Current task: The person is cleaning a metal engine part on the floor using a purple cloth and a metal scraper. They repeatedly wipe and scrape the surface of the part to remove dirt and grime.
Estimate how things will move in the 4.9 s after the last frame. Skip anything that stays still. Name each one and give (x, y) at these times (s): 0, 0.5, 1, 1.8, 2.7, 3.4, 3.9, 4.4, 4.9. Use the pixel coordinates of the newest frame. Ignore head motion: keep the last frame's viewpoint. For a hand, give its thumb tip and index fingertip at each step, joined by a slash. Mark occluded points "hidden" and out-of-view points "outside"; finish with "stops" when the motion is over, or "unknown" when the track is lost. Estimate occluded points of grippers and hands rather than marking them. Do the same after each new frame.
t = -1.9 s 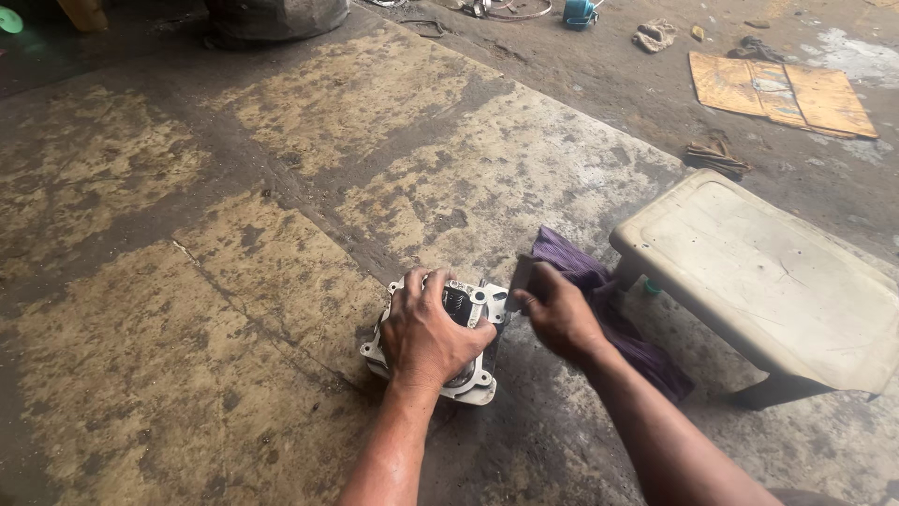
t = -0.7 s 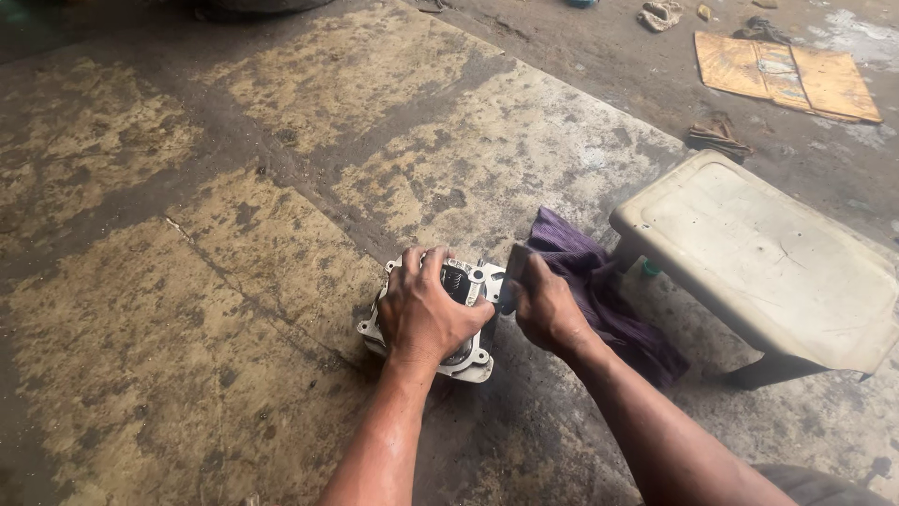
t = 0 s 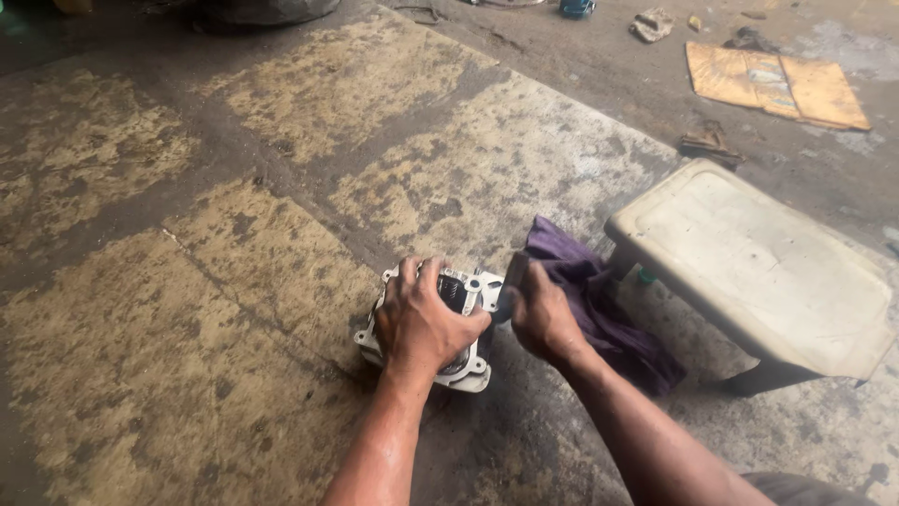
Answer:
metal engine part: (431, 330) (433, 329) (433, 326) (426, 330) (424, 325) (426, 323) (430, 325) (431, 319) (445, 347)
flat metal scraper: (511, 287) (514, 284) (514, 316) (551, 443) (551, 443) (551, 443) (551, 443) (551, 443) (526, 391)
purple cloth: (596, 298) (596, 298) (596, 298) (510, 308) (498, 285) (502, 298) (520, 310) (594, 295) (594, 295)
left hand: (481, 307)/(439, 259) (482, 306)/(439, 253) (481, 310)/(442, 258) (471, 313)/(439, 263) (468, 306)/(430, 261) (464, 319)/(412, 260) (477, 333)/(414, 265) (467, 333)/(418, 258) (458, 372)/(438, 283)
right hand: (511, 290)/(521, 278) (513, 289)/(522, 270) (516, 333)/(510, 314) (488, 327)/(474, 269) (502, 312)/(488, 294) (421, 304)/(476, 251) (485, 333)/(501, 291) (552, 400)/(571, 380) (553, 322)/(548, 319)

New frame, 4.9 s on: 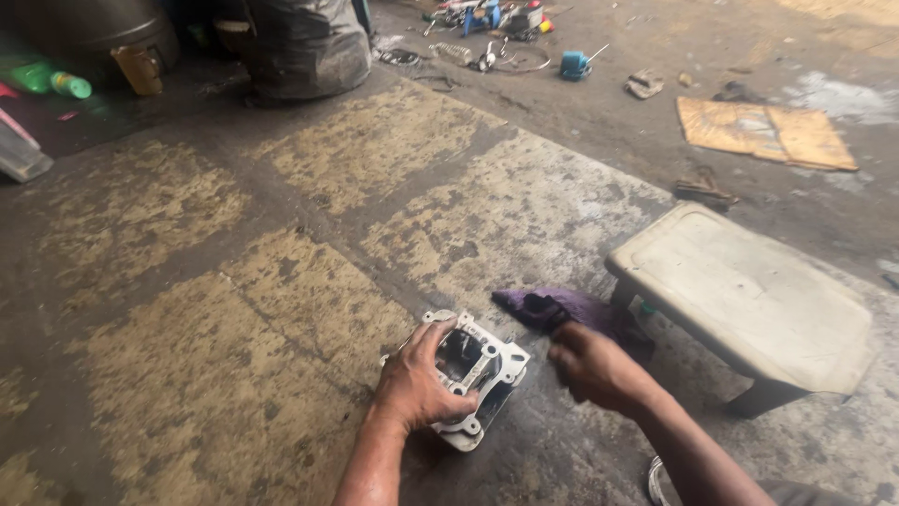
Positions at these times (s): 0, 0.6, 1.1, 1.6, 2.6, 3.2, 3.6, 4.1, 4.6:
metal engine part: (458, 378) (460, 392) (474, 385) stops
flat metal scraper: (531, 415) (491, 340) (506, 320) (504, 308) (499, 313) (503, 315) (508, 308) (524, 311) (522, 324)
left hand: (470, 401)/(450, 322) (489, 375)/(482, 323) (475, 341)/(481, 324) (478, 332)/(477, 333) (481, 329)/(476, 331) (479, 332)/(476, 334) (482, 328)/(480, 328) (479, 321)/(487, 321) (483, 324)/(490, 318)
right hand: (555, 355)/(551, 353) (501, 359)/(499, 348) (506, 328)/(507, 318) (495, 323)/(494, 314) (497, 326)/(494, 311) (490, 327)/(489, 313) (494, 320)/(492, 308) (505, 325)/(505, 322) (501, 328)/(507, 317)

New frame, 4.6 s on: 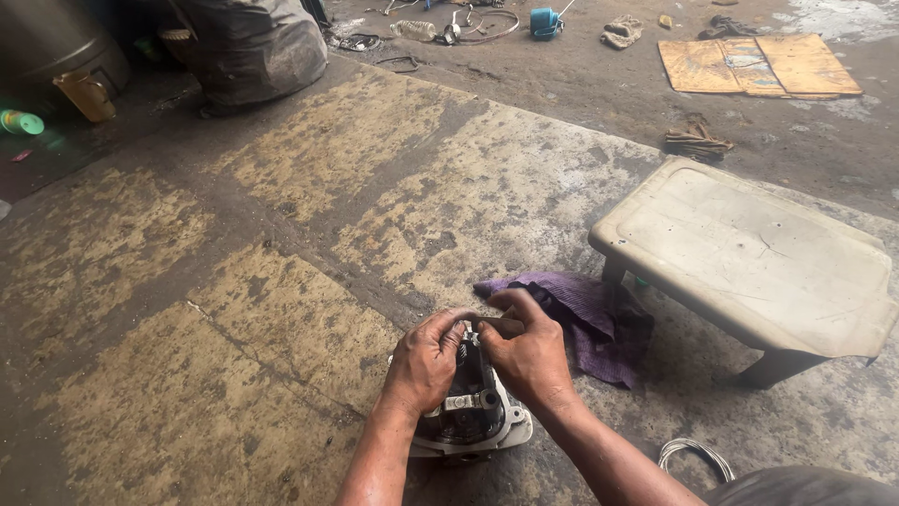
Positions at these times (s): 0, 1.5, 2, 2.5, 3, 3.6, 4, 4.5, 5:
flat metal scraper: (497, 322) (500, 325) (481, 319) (476, 315) (506, 318) (515, 314) (486, 324) stops
right hand: (480, 325)/(488, 310) (481, 325)/(484, 317) (477, 327)/(478, 320) (476, 322)/(479, 316) (485, 325)/(488, 323) (494, 309)/(496, 307) (484, 334)/(485, 323) (483, 331)/(489, 336) (483, 335)/(490, 334)

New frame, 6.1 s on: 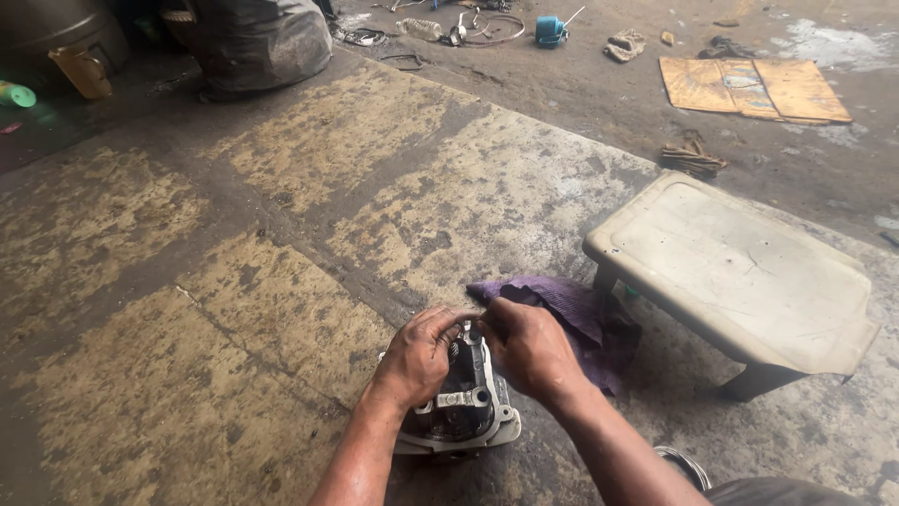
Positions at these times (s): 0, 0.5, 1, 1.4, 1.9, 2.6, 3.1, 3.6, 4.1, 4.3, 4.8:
left hand: (450, 327)/(475, 313) (452, 325)/(472, 314) (449, 327)/(468, 316) (451, 325)/(470, 312) (444, 329)/(470, 311) (441, 333)/(470, 311) (447, 324)/(458, 301) (445, 314)/(456, 297) (438, 315)/(446, 287) stops
right hand: (480, 323)/(484, 316) (473, 326)/(487, 332) (471, 327)/(485, 328) (471, 324)/(473, 304) (472, 324)/(484, 323) (475, 323)/(484, 322) (487, 323)/(479, 318) (480, 322)/(485, 322) (477, 319)/(479, 317) (473, 334)/(485, 336) (465, 310)/(474, 310)

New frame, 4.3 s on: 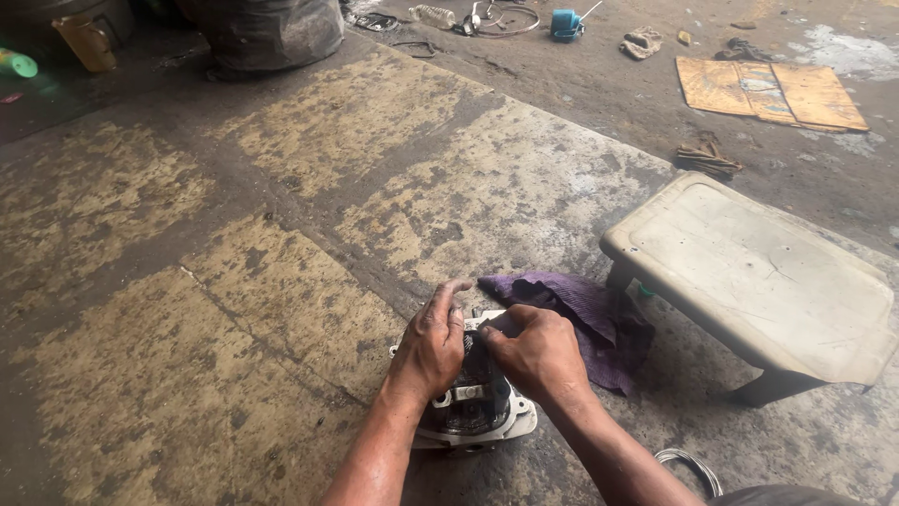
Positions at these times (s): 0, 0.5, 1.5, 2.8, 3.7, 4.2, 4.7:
flat metal scraper: (500, 323) (493, 308) (529, 300) (495, 318) (524, 341) (530, 346) (539, 354)
left hand: (454, 309)/(464, 282) (455, 311)/(463, 282) (455, 309)/(465, 283) (458, 308)/(467, 281) (456, 301)/(466, 297) (461, 302)/(472, 300) (462, 301)/(474, 298)
right hand: (490, 330)/(500, 333) (482, 306)/(490, 307) (512, 296)/(518, 301) (493, 305)/(499, 310) (511, 342)/(505, 352) (521, 359)/(513, 366) (538, 365)/(528, 365)

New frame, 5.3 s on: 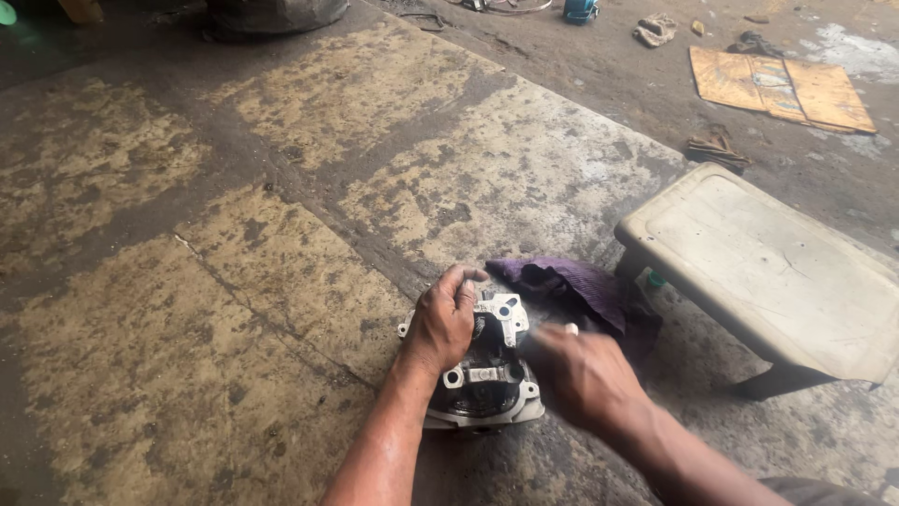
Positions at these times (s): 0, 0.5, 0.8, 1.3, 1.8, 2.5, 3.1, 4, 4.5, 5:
metal engine part: (478, 363) (476, 366) (476, 365) (478, 360) (472, 349) (465, 334) (469, 332) (471, 328) (472, 325) (474, 321)
flat metal scraper: (551, 335) (541, 350) (542, 345) (544, 336) (544, 321) (577, 325) (559, 325) (585, 292) stops
left hand: (468, 281)/(481, 279) (466, 280)/(479, 279) (468, 283)/(479, 279) (433, 299)/(407, 311) (429, 281)/(421, 306) (447, 296)/(433, 277) (451, 293)/(439, 273) (448, 285)/(432, 268) (455, 280)/(437, 260) (456, 283)/(441, 263)
right hand: (538, 341)/(525, 345) (527, 351)/(523, 355) (521, 334)/(526, 339) (541, 333)/(530, 337) (555, 313)/(528, 333) (584, 324)/(584, 319) (565, 323)/(533, 329) (546, 311)/(536, 306) (559, 334)/(530, 314) (559, 318)/(536, 303)

